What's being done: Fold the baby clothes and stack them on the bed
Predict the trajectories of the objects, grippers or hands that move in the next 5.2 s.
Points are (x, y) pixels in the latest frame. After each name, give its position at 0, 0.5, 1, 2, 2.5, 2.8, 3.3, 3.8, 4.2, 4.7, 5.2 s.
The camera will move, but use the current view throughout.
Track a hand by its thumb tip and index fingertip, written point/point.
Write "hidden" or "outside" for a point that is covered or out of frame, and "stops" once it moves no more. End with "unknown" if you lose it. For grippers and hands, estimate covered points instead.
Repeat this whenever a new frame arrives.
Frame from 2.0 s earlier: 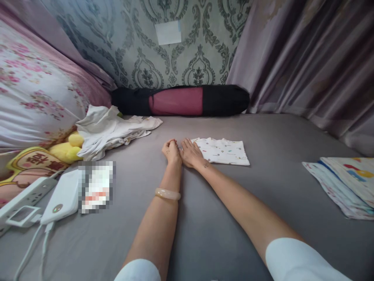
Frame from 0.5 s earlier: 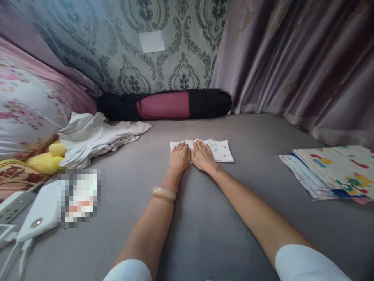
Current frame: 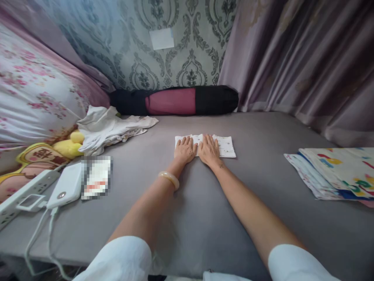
white baby garment with small prints: (205, 147) (205, 147) (205, 147) (205, 147) (204, 146) (204, 146) (204, 146) (205, 146) (205, 142) (207, 133) (206, 150)
right hand: (201, 143)/(204, 135) (204, 144)/(208, 138) (210, 143)/(216, 138) (218, 140)/(221, 141) (222, 140)/(222, 138) unknown

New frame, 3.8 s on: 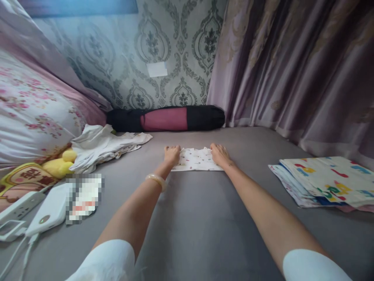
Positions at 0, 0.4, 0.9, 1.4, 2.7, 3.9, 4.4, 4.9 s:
white baby garment with small prints: (196, 159) (195, 156) (197, 147) (196, 163) stops
left hand: (177, 153)/(180, 151) (176, 148)/(178, 147) (173, 143)/(177, 140) (171, 163)/(177, 162) (185, 180)/(188, 181) (194, 166)/(195, 159) (192, 167)/(191, 160) (195, 165)/(193, 158)
right hand: (214, 152)/(210, 150) (216, 148)/(213, 146) (220, 142)/(215, 141) (222, 162)/(217, 163) (206, 179)/(204, 181) (197, 164)/(196, 157) (195, 168)/(193, 159) (198, 166)/(198, 158)

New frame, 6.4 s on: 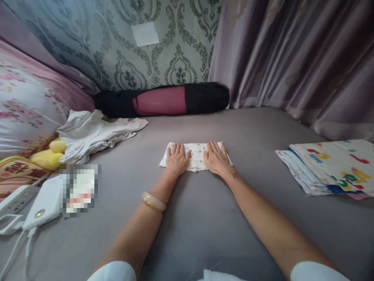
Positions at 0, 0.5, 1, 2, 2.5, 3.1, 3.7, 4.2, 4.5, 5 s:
left hand: (189, 152)/(183, 145) (182, 149)/(178, 143) (177, 148)/(172, 142) (183, 151)/(179, 145) (193, 154)/(190, 146) (193, 154)/(190, 146) (175, 151)/(178, 144) (168, 151)/(170, 144) (163, 152)/(164, 145) (158, 153)/(158, 147)
right hand: (205, 152)/(209, 144) (211, 149)/(215, 141) (216, 148)/(220, 140) (211, 150)/(215, 142) (203, 152)/(206, 143) (199, 151)/(201, 144) (192, 151)/(195, 143) unknown

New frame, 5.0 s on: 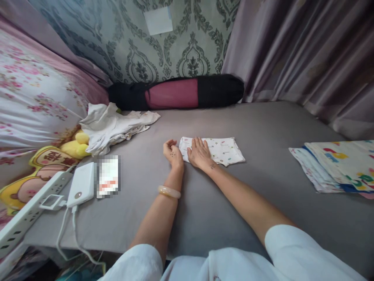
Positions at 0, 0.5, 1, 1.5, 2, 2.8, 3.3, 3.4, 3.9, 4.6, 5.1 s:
left hand: (173, 147)/(172, 141) (170, 146)/(169, 142) (168, 146)/(169, 142) (185, 146)/(187, 141) (190, 147)/(193, 143) (195, 149)/(198, 145) (197, 149)/(199, 145) (198, 149)/(199, 146) (199, 150)/(200, 146) (199, 149)/(200, 149) (198, 149)/(200, 149)
right hand: (188, 148)/(193, 139) (182, 147)/(186, 138) (179, 147)/(181, 139) (192, 147)/(194, 139) (200, 144)/(202, 136) (209, 145)/(213, 138) stops

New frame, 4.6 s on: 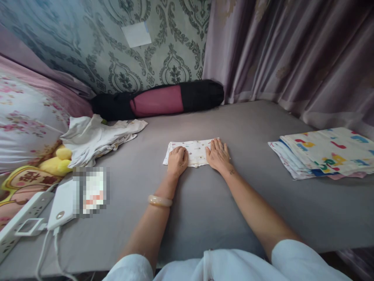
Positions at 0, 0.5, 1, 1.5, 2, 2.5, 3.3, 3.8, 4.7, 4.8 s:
white baby garment with small prints: (196, 152) (196, 152) (196, 152) (196, 152) (196, 152) (196, 153) (198, 154) (231, 152) (365, 147) outside
left hand: (186, 152)/(188, 152) (186, 152)/(188, 152) (185, 152)/(187, 152) (166, 149)/(166, 147) (160, 151)/(163, 154) (170, 148)/(169, 152) (177, 146)/(173, 149) (205, 140)/(201, 144) (300, 139)/(294, 145) (307, 139)/(302, 146)
right hand: (207, 148)/(212, 141) (212, 146)/(218, 139) (212, 148)/(219, 140) (223, 145)/(223, 144) (225, 145)/(224, 147) (220, 145)/(219, 146) (219, 146)/(219, 148) (251, 143)/(250, 146) outside/(362, 131) outside

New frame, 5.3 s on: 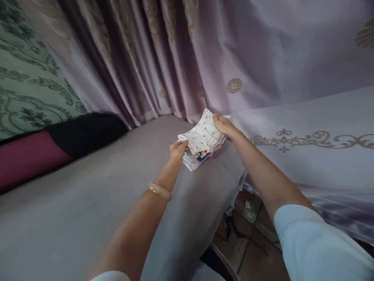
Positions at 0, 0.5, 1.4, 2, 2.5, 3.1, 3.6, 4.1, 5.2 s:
left hand: (189, 140)/(188, 145) (187, 146)/(186, 150) (134, 189)/(133, 189) (135, 189)/(135, 190) (134, 189)/(136, 190) (133, 190)/(135, 190) (133, 190)/(136, 190) (134, 190)/(138, 187) (45, 223)/(49, 217)
right hand: (213, 114)/(211, 119) (211, 120)/(211, 126) (212, 127)/(213, 128) (204, 124)/(205, 126) (192, 131)/(195, 130) (186, 138)/(191, 134) (183, 148)/(184, 139) (172, 158)/(172, 149) (125, 195)/(129, 182)

